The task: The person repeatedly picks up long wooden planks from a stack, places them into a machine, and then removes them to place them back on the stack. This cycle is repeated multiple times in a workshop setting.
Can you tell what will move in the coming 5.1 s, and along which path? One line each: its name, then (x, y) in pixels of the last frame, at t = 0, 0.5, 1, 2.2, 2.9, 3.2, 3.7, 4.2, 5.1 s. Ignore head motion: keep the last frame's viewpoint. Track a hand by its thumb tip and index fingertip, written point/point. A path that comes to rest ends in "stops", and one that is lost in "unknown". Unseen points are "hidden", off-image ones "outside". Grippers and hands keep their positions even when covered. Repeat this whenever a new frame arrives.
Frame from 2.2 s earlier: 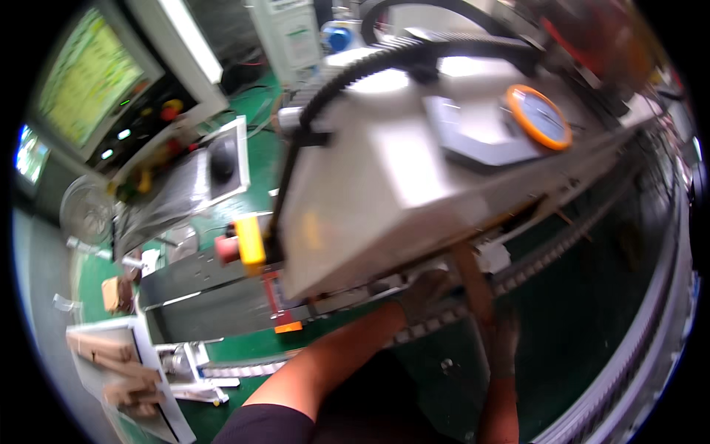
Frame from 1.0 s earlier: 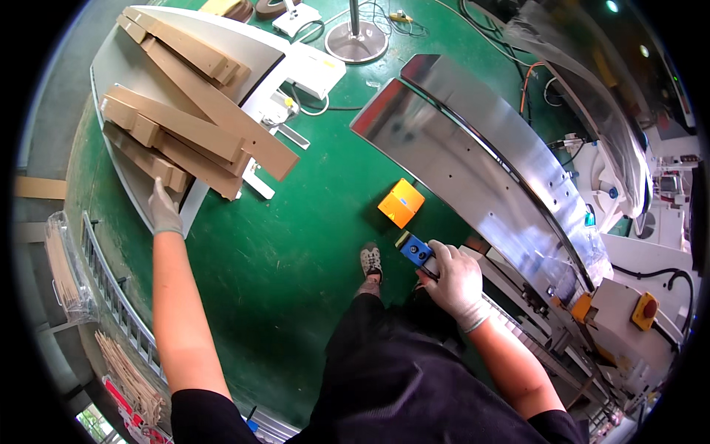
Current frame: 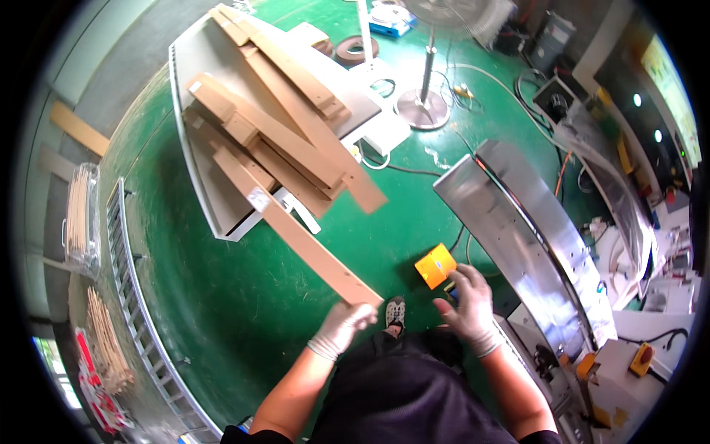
narrow wooden plank with white label: (291, 233) (365, 298) (528, 353) (535, 391) (541, 373) (541, 375) (539, 397) (544, 425) hidden
left hand: (368, 305)/(373, 303) (326, 268)/(341, 262) (533, 329)/(528, 323) (550, 374)/(540, 377) (545, 361)/(535, 360) (547, 363)/(534, 363) (553, 378)/(544, 382) (570, 396)/(561, 401) (451, 292)/(447, 278)
right hand: (437, 302)/(452, 273) (467, 362)/(469, 351) (480, 408)/(469, 410) (478, 434)/(481, 431) (493, 419)/(477, 421) (491, 419)/(476, 421) (491, 434)/(488, 433) outside/(503, 443) (513, 368)/(518, 366)

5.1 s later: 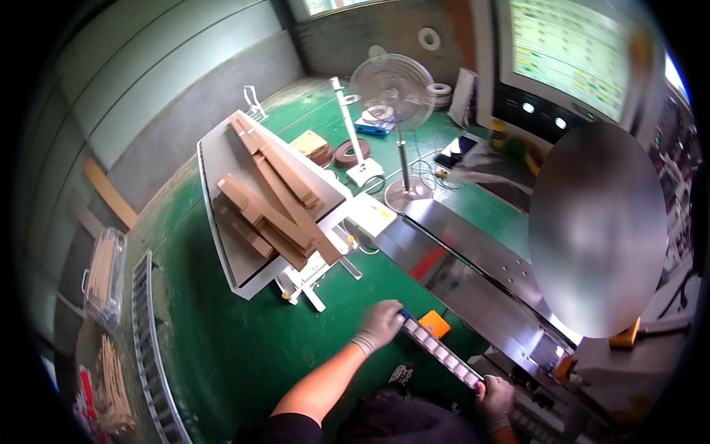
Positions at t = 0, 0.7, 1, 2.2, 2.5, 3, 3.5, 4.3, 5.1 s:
narrow wooden plank with white label: (244, 230) hidden hidden (388, 328) (437, 360) (506, 329) (513, 380) (538, 395) (570, 442)
left hand: (398, 317)/(396, 309) (270, 254)/(276, 253) (267, 265)/(278, 267) (291, 261)/(304, 255) (338, 244)/(367, 227) (483, 339)/(488, 350) (508, 365)/(499, 370) (524, 382)/(512, 392) (571, 412)/(563, 420)
right hand: (476, 384)/(486, 384) (451, 356)/(461, 362) (447, 353)/(457, 356) (461, 397)/(491, 391) (478, 428)/(520, 436) (429, 440)/(434, 441) outside outside outside

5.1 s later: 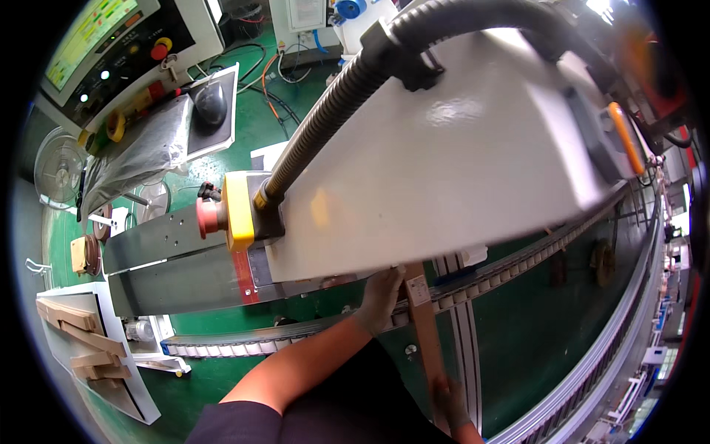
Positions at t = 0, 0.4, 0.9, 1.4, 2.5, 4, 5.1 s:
narrow wooden plank with white label: (424, 316) (479, 291) (526, 297) hidden hidden hidden hidden
narrow wooden plank with white label: hidden hidden hidden (102, 390) (104, 403) (199, 348) (367, 318)
left hand: (402, 267)/(406, 276) (419, 292)/(412, 291) (260, 335)/(253, 322) (139, 387)/(143, 383) (158, 396)/(161, 395) (260, 311)/(268, 311) (360, 283)/(369, 283)
right hand: (438, 378)/(438, 383) (489, 335)/(491, 331) (319, 333)/(323, 322) (255, 333)/(271, 331) (211, 333)/(218, 328) (297, 387)/(308, 388) (397, 371)/(398, 365)

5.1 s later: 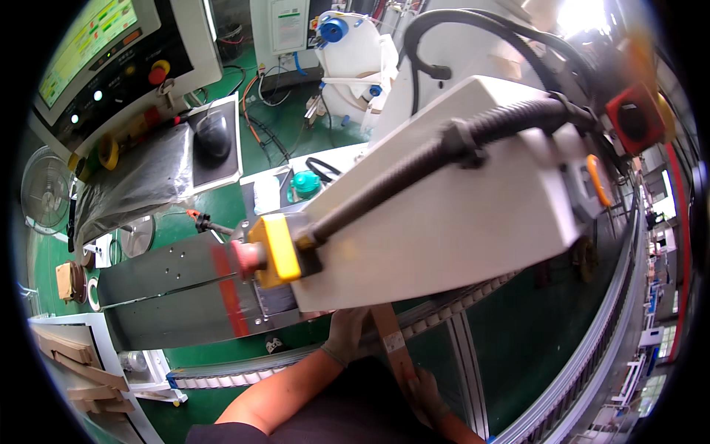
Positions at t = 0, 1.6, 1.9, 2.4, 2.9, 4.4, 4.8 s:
narrow wooden plank with white label: (390, 333) hidden (533, 362) hidden hidden hidden hidden
narrow wooden plank with white label: hidden hidden hidden hidden hidden (222, 389) (275, 360)
left hand: (370, 302)/(377, 301) (147, 412)/(149, 410) (133, 408)/(136, 404) (138, 407)/(144, 399) (159, 411)/(160, 405) (209, 350)/(221, 343) (274, 332)/(281, 339)
right hand: (405, 380)/(405, 374) (234, 381)/(241, 365) (241, 376)/(245, 350) (227, 390)/(234, 374) (230, 391)/(237, 374) (290, 411)/(302, 408) (312, 412)/(320, 416)

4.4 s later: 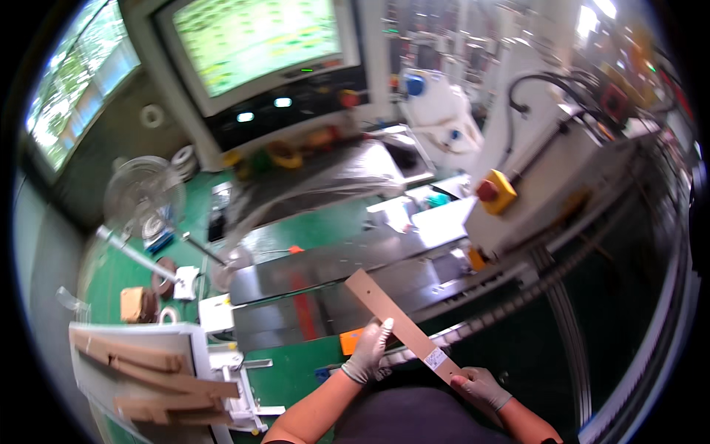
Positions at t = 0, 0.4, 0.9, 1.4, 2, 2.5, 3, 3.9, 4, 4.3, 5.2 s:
narrow wooden plank with white label: (419, 342) (452, 320) (469, 306) (522, 297) (563, 262) (594, 273) hidden hidden hidden hidden hidden
short wooden plank with white label: (136, 407) (136, 407) (136, 407) (136, 407) (136, 407) (136, 407) (136, 407) (136, 407) (136, 407) (136, 407) (162, 426)
left hand: (391, 321)/(398, 317) (437, 309)/(437, 320) (461, 302)/(456, 317) (505, 281)/(504, 282) (523, 253)/(525, 263) (453, 329)/(444, 324) (246, 414)/(250, 411) (202, 432)/(207, 432) (197, 433)/(201, 432) (156, 420)/(162, 420) (229, 436)/(235, 424)
right hand: (452, 379)/(455, 382) (466, 381)/(467, 391) (491, 372)/(492, 376) (533, 339)/(529, 348) (561, 303)/(564, 295) (479, 318)/(482, 316) (409, 346)/(411, 335) (320, 373)/(324, 367) (314, 372)/(320, 366) (316, 370)/(320, 363) (269, 394)/(269, 387)

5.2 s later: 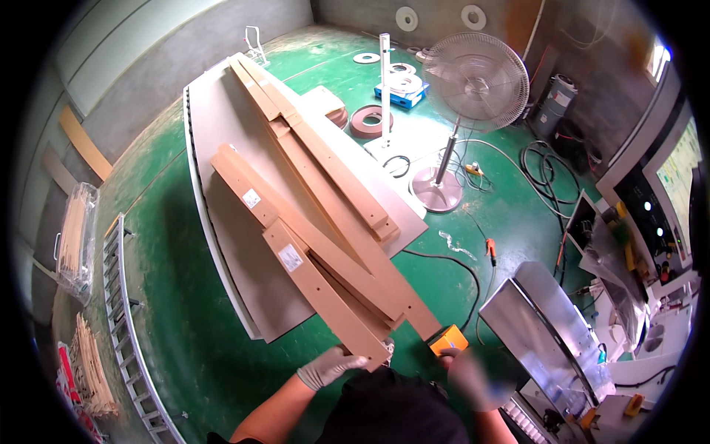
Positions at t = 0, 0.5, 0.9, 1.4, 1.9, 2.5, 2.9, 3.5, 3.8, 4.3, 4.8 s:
short wooden plank with white label: (319, 294) (488, 351) (547, 412) (560, 422) (573, 425) outside outside hidden hidden hidden hidden
short wooden plank with white label: (248, 194) (248, 194) (248, 194) (248, 194) (248, 194) (248, 194) (248, 194) (248, 194) (248, 194) (259, 195) (271, 217)
left hand: (366, 359)/(373, 347) (482, 396)/(485, 382) (533, 391)/(531, 388) (546, 415)/(536, 417) (560, 422)/(547, 427) (575, 440)/outside outside (507, 395)/(504, 388) (357, 325)/(363, 323) (277, 228)/(277, 238) (302, 259)/(299, 264)
right hand: (446, 363)/(444, 353) (488, 403)/(489, 392) outside outside outside outside outside (521, 428)/(527, 424) (507, 416)/(518, 408) (503, 409)/(513, 404) (498, 414)/(513, 407)

